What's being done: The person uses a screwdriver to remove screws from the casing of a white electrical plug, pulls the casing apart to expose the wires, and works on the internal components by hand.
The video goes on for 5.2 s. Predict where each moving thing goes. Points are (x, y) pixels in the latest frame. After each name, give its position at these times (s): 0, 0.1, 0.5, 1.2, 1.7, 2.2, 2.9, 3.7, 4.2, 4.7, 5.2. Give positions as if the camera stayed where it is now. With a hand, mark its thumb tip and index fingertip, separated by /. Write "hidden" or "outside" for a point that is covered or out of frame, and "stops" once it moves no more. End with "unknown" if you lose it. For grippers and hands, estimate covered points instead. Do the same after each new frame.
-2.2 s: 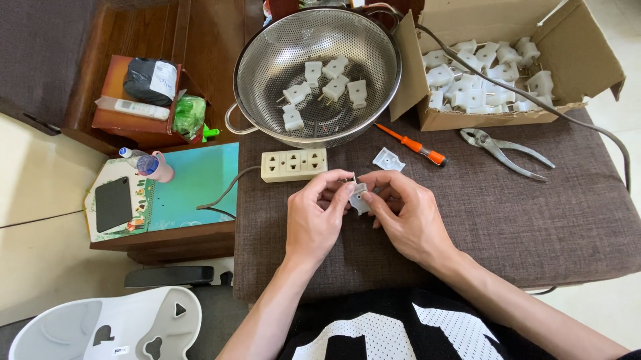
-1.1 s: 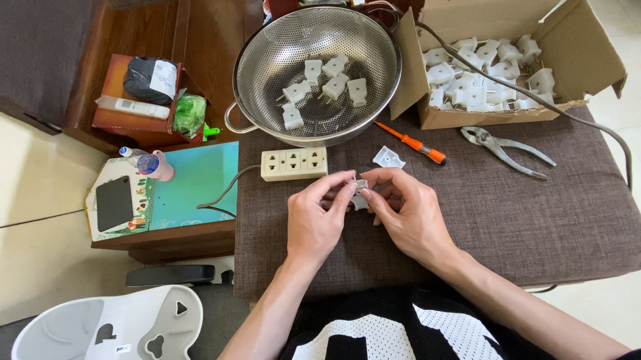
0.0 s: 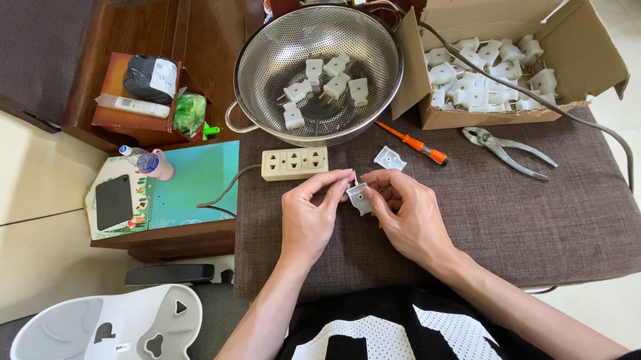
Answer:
white plug casing half: (360, 198) (361, 197) (363, 197) (360, 196) (342, 183) (346, 183) (347, 184) (350, 186) (351, 187) (352, 187) (359, 194)
small metal plug pin: hidden hidden hidden hidden hidden hidden hidden hidden (363, 195) (371, 178) (378, 177)
left hand: (348, 180)/(352, 169) (351, 183)/(352, 168) (358, 187)/(353, 166) (356, 187)/(355, 180) (332, 172)/(336, 165) (338, 173)/(340, 167) (339, 173)/(340, 166) (344, 176)/(344, 170) (345, 176)/(344, 170) (347, 177)/(345, 171) (356, 185)/(353, 179)
right hand: (369, 191)/(365, 180) (370, 190)/(366, 179) (372, 189)/(366, 177) (369, 191)/(361, 178) (355, 203)/(345, 182) (364, 194)/(357, 184) (364, 191)/(361, 187) (366, 192)/(362, 188) (366, 197)/(364, 190) (376, 182)/(376, 178) (386, 179)/(371, 171)

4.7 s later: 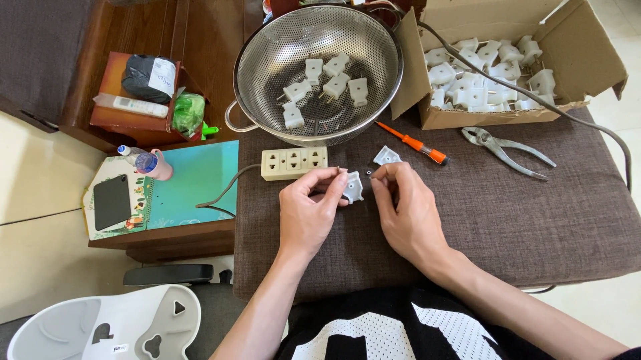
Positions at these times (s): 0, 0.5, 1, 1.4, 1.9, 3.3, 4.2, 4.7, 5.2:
white plug casing half: (353, 187) (360, 194) (361, 195) (362, 196) (362, 197) stops
left hand: (348, 177)/(346, 171) (357, 186)/(354, 179) (359, 186)/(356, 180) (359, 187)/(357, 180) (358, 187)/(356, 181) (357, 185)/(359, 181) (360, 186)/(358, 180) (359, 185)/(357, 182) (360, 187)/(360, 172)
right hand: (376, 182)/(377, 178) (387, 180)/(372, 171) (378, 185)/(375, 164) (375, 187)/(369, 173) (371, 186)/(367, 175) (370, 183)/(361, 183) (370, 185)/(370, 183) (368, 187)/(367, 182) (372, 181)/(364, 175)

